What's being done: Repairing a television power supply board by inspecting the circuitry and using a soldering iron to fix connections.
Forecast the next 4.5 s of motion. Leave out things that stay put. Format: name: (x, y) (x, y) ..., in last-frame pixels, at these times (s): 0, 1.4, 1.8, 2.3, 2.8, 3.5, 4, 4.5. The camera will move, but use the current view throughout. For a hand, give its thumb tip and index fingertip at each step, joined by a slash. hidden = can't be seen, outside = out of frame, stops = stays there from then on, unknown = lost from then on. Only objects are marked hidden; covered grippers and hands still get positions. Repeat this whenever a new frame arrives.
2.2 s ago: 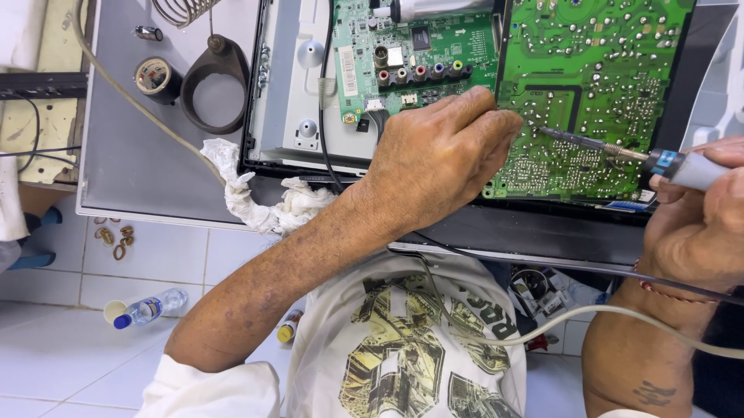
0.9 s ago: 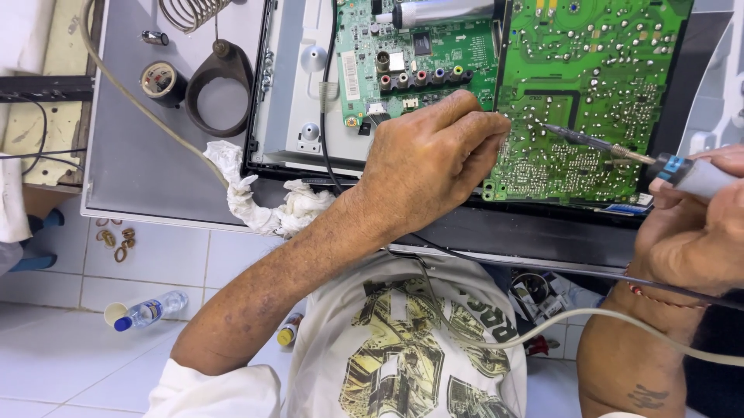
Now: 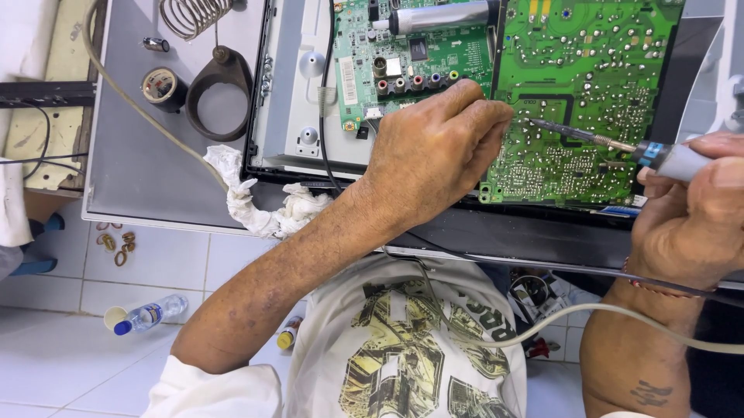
grey and blue soldering iron: (652, 154) (655, 153) (673, 161) (652, 156) (653, 156) (686, 156) (677, 167) (670, 175)
thin solder wire: (518, 115) (517, 113) (514, 116) (517, 116) (518, 116) (528, 104) (525, 120) (522, 129)
right hand: (709, 169)/(697, 152) (712, 167)/(700, 151) (737, 171)/(717, 157) (711, 168)/(697, 154) (709, 169)/(700, 154) outside/(730, 154) (735, 183)/(717, 164) (727, 192)/(711, 169)

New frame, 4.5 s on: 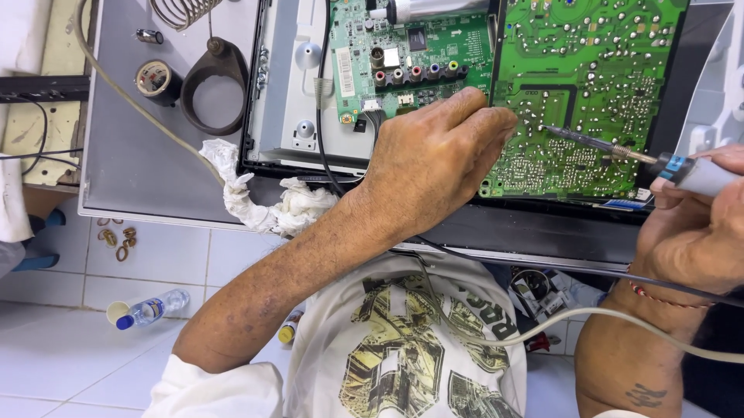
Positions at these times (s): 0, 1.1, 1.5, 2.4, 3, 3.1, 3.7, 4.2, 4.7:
grey and blue soldering iron: (674, 168) (650, 170) (649, 170) (646, 172) (645, 171) (646, 170) (645, 171) (649, 170) (657, 180)
thin solder wire: (522, 122) (511, 131) (509, 131) (511, 132) (511, 133) (511, 132) (510, 132) (507, 128) (499, 133)
left hand: (508, 131)/(505, 117) (496, 141)/(495, 125) (494, 139)/(492, 126) (497, 140)/(495, 127) (496, 141)/(494, 127) (496, 142)/(495, 126) (495, 138)/(493, 127) (491, 137)/(491, 126) (482, 144)/(485, 134)
right hand: (733, 186)/(716, 163) (711, 186)/(696, 164) (711, 184)/(695, 166) (708, 186)/(692, 168) (706, 185)/(693, 165) (703, 183)/(691, 167) (705, 185)/(691, 166) (710, 183)/(694, 166) (721, 199)/(701, 178)

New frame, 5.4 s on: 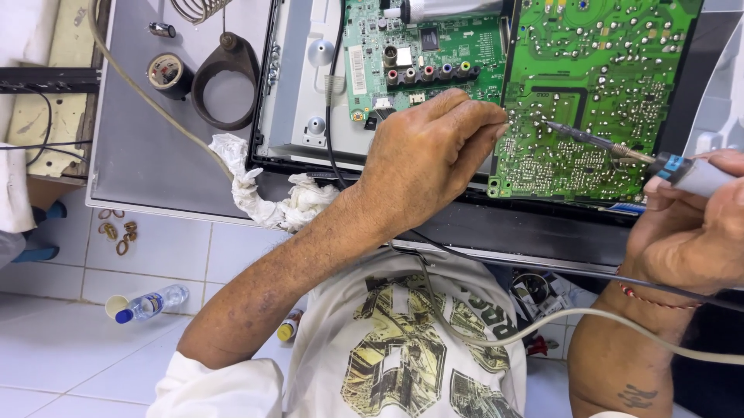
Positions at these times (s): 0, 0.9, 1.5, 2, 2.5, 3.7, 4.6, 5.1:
grey and blue soldering iron: (671, 168) (651, 158) (659, 148) (639, 142) (636, 144) stops
right hand: (736, 186)/(714, 164) (713, 171)/(701, 153) (728, 158)/(708, 140) (706, 148)/(675, 135) (700, 151)/(673, 135) (694, 153)/(675, 143) stops

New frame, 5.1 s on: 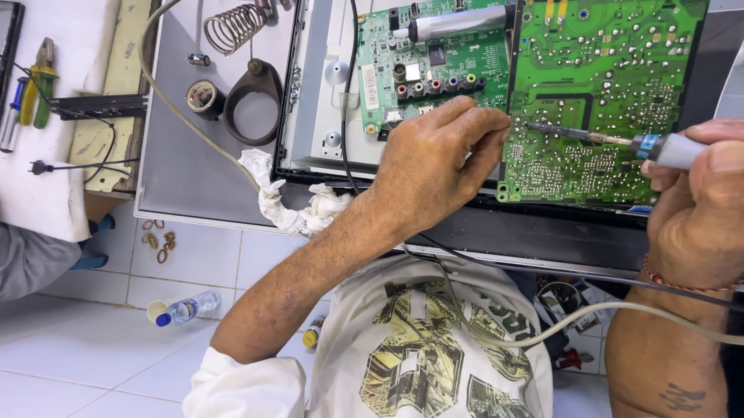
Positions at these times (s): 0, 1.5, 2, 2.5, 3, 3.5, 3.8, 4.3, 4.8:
grey and blue soldering iron: (646, 147) (651, 146) (650, 146) (656, 145) (689, 148) (732, 188) (684, 209) (706, 207) (686, 206)
thin solder wire: (517, 122) (521, 120) (519, 121) (506, 120) (479, 127) (466, 168) (498, 178) (511, 164) (515, 159)
left hand: (501, 132)/(502, 125) (505, 132)/(507, 118) (502, 130)/(506, 119) (488, 133)/(490, 123) (462, 141)/(465, 133) (451, 173)/(451, 168) (485, 180)/(480, 169) (501, 169)/(494, 162) (503, 163)/(501, 154)
right hand: (707, 152)/(694, 138) (713, 150)/(698, 139) (712, 150)/(697, 139) (718, 153)/(701, 135) outside/(734, 138) (690, 191)/(733, 187) outside/(722, 203) outside/(716, 209) (741, 226)/(712, 199)

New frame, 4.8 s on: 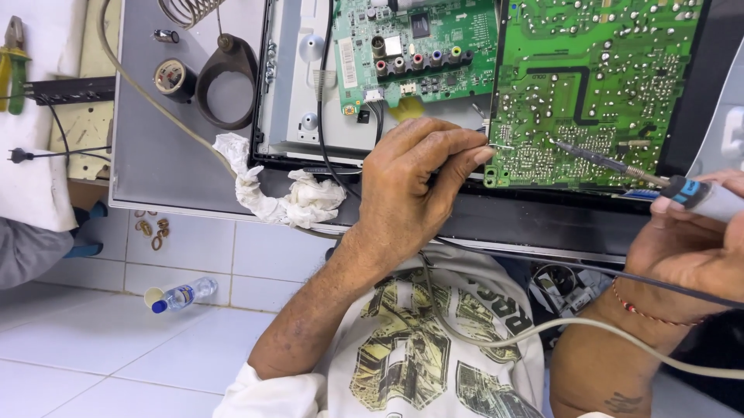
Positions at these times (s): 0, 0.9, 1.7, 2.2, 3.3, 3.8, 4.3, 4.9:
grey and blue soldering iron: (686, 193) (674, 167) (656, 163) (656, 162) (654, 165) (652, 168) (633, 188) (624, 199)
thin solder wire: (500, 146) (497, 126) (496, 122) (500, 126) (501, 128) (492, 135) (487, 140) (483, 143)
left hand: (487, 151)/(485, 140) (481, 136)/(481, 127) (479, 138)/(478, 128) (487, 134)/(481, 131) (489, 136)/(483, 136) (476, 142)/(472, 145) (475, 147)/(468, 150) (471, 150)/(464, 152)
right hand: (743, 215)/(714, 185) (731, 190)/(715, 159) (726, 177)/(701, 156) (724, 173)/(702, 158) (716, 176)/(703, 168) (715, 184)/(702, 176) (679, 215)/(687, 195) (657, 236)/(680, 217)

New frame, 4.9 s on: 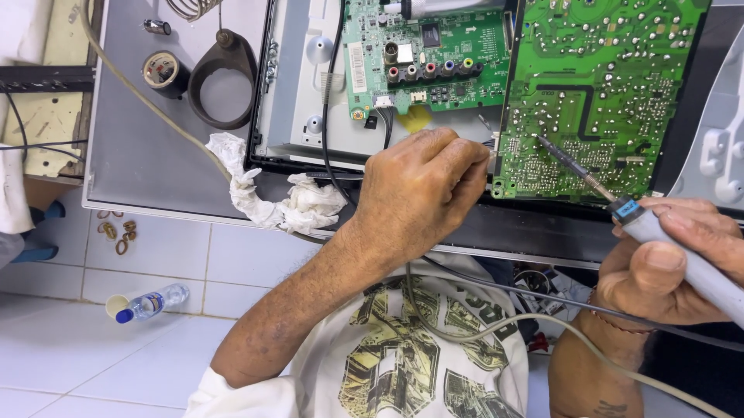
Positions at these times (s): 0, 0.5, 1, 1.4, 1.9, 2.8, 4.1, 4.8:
grey and blue soldering iron: (627, 211) (628, 211) (628, 210) (636, 210) (637, 206) (645, 207) (624, 205) (626, 204)
thin solder wire: (498, 153) (498, 152) (496, 152) (495, 152) (494, 150) (495, 150) (501, 141) (515, 138)
left hand: (486, 160)/(479, 162) (486, 158)/(478, 163) (484, 160)/(476, 162) (481, 157)/(476, 162) (479, 156)/(478, 159) (482, 159)/(478, 159) (489, 152)/(482, 151) (505, 142)/(494, 145)
right hand: (660, 247)/(677, 230) (664, 249)/(678, 233) (667, 248)/(676, 229) (678, 250)/(684, 227) (683, 242)/(685, 221) (695, 241)/(689, 223) (667, 238)/(674, 218) (670, 232)/(676, 216)

